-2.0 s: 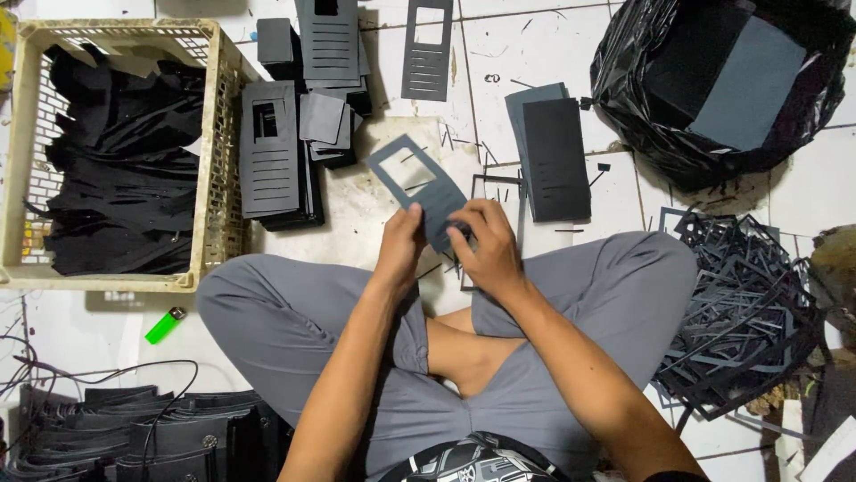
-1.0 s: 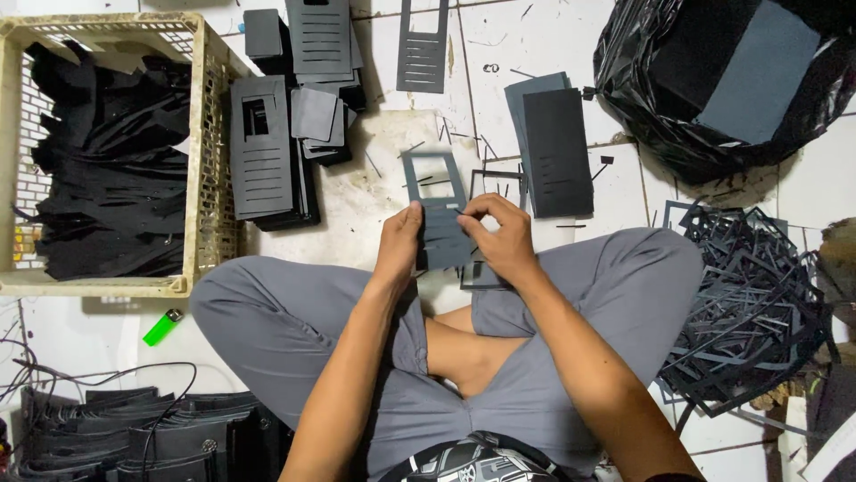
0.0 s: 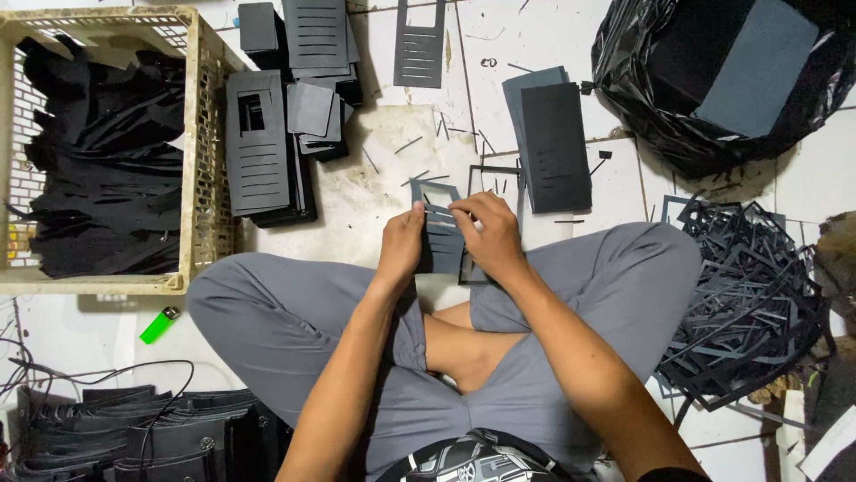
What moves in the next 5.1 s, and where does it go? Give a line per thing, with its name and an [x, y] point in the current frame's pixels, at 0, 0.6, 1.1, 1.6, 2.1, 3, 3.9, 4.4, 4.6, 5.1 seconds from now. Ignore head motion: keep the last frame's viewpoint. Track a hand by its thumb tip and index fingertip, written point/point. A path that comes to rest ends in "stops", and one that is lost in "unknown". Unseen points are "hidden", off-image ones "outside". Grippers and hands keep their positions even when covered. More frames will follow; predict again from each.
slotted wallet panel with window: [437, 225] [428, 208] [428, 204] [429, 205] [427, 208] [409, 199] [424, 197] [452, 215] [444, 214] [426, 204]
left hand: [417, 205]/[429, 236] [407, 200]/[430, 216] [420, 201]/[434, 211] [421, 204]/[433, 218] [411, 203]/[427, 209] [394, 204]/[403, 200] [397, 194]/[441, 191] [408, 195]/[421, 194] [414, 204]/[407, 185] [410, 205]/[374, 170]
right hand: [453, 211]/[449, 209] [441, 226]/[437, 214] [446, 220]/[446, 221] [440, 223]/[438, 218] [433, 233]/[433, 212] [432, 236]/[431, 232] [441, 224]/[448, 183] [469, 212]/[459, 197] [459, 219]/[452, 212] [450, 211]/[448, 210]

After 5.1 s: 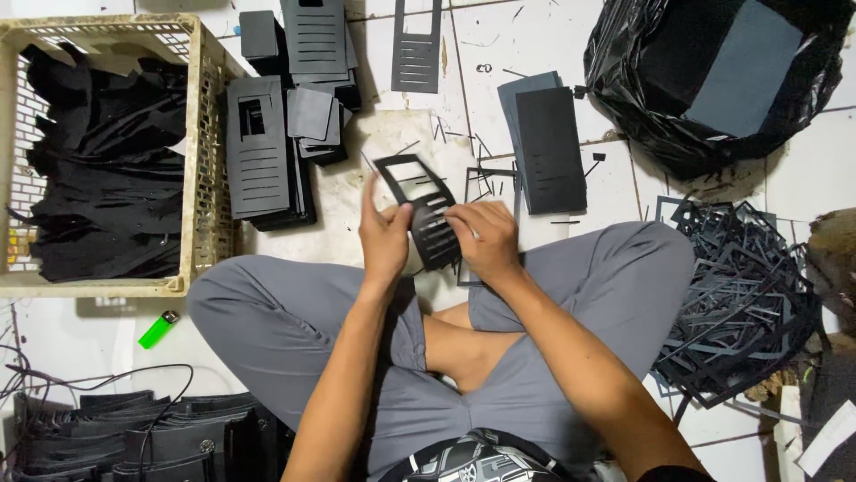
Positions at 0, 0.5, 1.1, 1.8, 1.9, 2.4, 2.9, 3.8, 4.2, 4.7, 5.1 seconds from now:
slotted wallet panel with window: [423, 210] [401, 194] [271, 153] stops
slotted wallet panel with window: [550, 150] [550, 150] [550, 150] [550, 150] [550, 150] [550, 150] [550, 150] [562, 151] [540, 170] [458, 203] [449, 218]
thin rectangular offcut frame: [488, 225] [488, 225] [488, 225] [488, 225] [499, 229] [438, 212] stops
left hand: [407, 210]/[371, 177] [378, 204]/[379, 192] [235, 163]/[211, 139] [356, 186]/[355, 166] [414, 205]/[406, 181] [445, 210]/[441, 191] [445, 205]/[447, 194] [445, 203]/[448, 195] [447, 194]/[456, 195] [440, 187]/[449, 186] [418, 200]/[430, 199]
right hand: [447, 215]/[444, 214] [441, 234]/[439, 213] [297, 190]/[295, 167] [499, 240]/[522, 229] [498, 245]/[522, 223] [498, 221]/[495, 203] [560, 188]/[594, 170] [580, 184]/[596, 166] [551, 197]/[551, 187] [475, 219]/[485, 176] [468, 197]/[477, 176]

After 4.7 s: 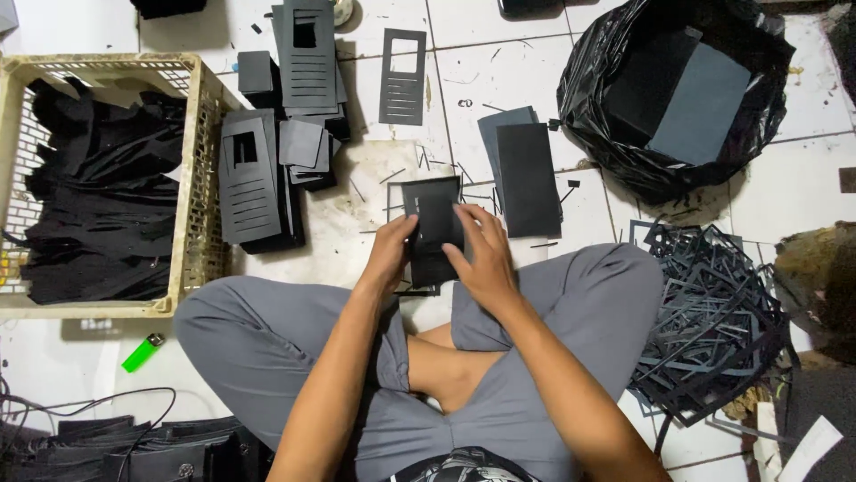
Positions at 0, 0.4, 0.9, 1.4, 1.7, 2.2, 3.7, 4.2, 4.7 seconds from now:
slotted wallet panel with window: [432, 230] [425, 245] [424, 248] [435, 264] [439, 272] [432, 276] [360, 209] [442, 223] [440, 232]
small black rectangular cutout: hidden [445, 216] [303, 140] stops
thin rectangular offcut frame: hidden hidden hidden hidden [451, 252] [452, 244] [469, 259] stops
left hand: [415, 215]/[424, 213] [395, 227]/[407, 226] [394, 227]/[394, 222] [429, 221]/[434, 220] [451, 250]/[448, 255] [423, 217]/[439, 224] [350, 201]/[358, 207] [429, 227]/[435, 230] [441, 236]/[436, 230]
right hand: [445, 246]/[453, 205] [438, 225]/[446, 205] [328, 157]/[355, 123] [455, 229]/[450, 223] [466, 220]/[462, 221] [483, 206]/[455, 213] [446, 268]/[448, 272] [455, 231]/[452, 220] [446, 242]/[449, 243]

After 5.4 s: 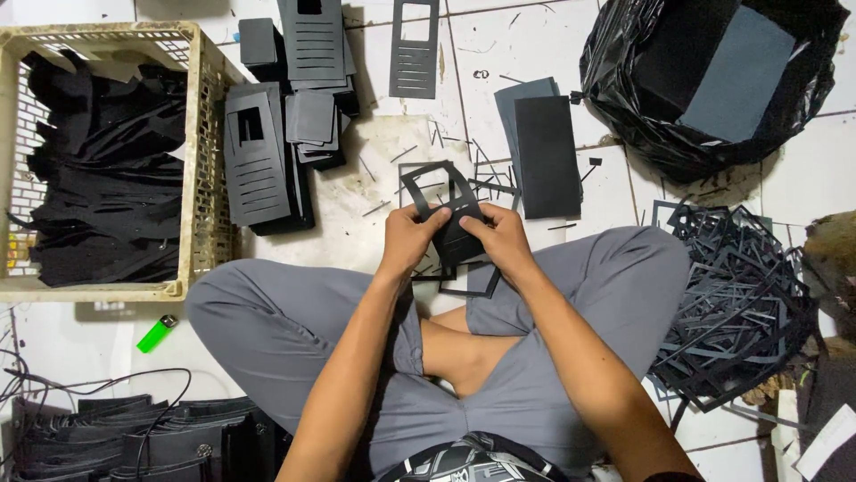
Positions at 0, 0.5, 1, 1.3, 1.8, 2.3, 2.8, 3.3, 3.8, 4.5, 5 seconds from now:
slotted wallet panel with window: [448, 213] [441, 205] [435, 200] [443, 209] [440, 202] [441, 207] [444, 207] [440, 206] [438, 204] stops

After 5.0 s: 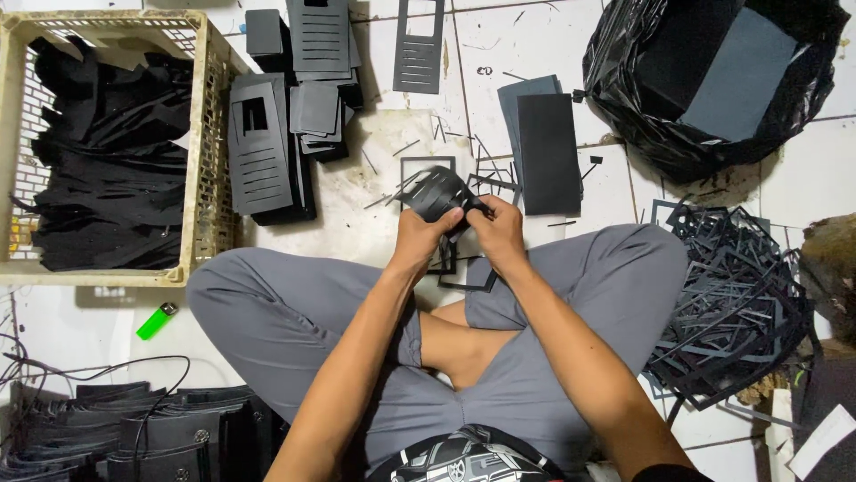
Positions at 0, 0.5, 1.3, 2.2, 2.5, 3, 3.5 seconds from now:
slotted wallet panel with window: [439, 197] [439, 193] [455, 204] [451, 211] [444, 209] [448, 218] [444, 218]
left hand: [463, 212]/[452, 203] [450, 204]/[440, 194] [440, 195]/[449, 200] [433, 201]/[450, 214] [424, 201]/[439, 207] [439, 207]/[449, 216] [434, 208]/[446, 216]
right hand: [471, 215]/[466, 212] [480, 209]/[472, 193] [478, 203]/[477, 199] [463, 206]/[462, 206] [456, 213]/[456, 214] [455, 209]/[457, 208] [449, 216]/[449, 216]

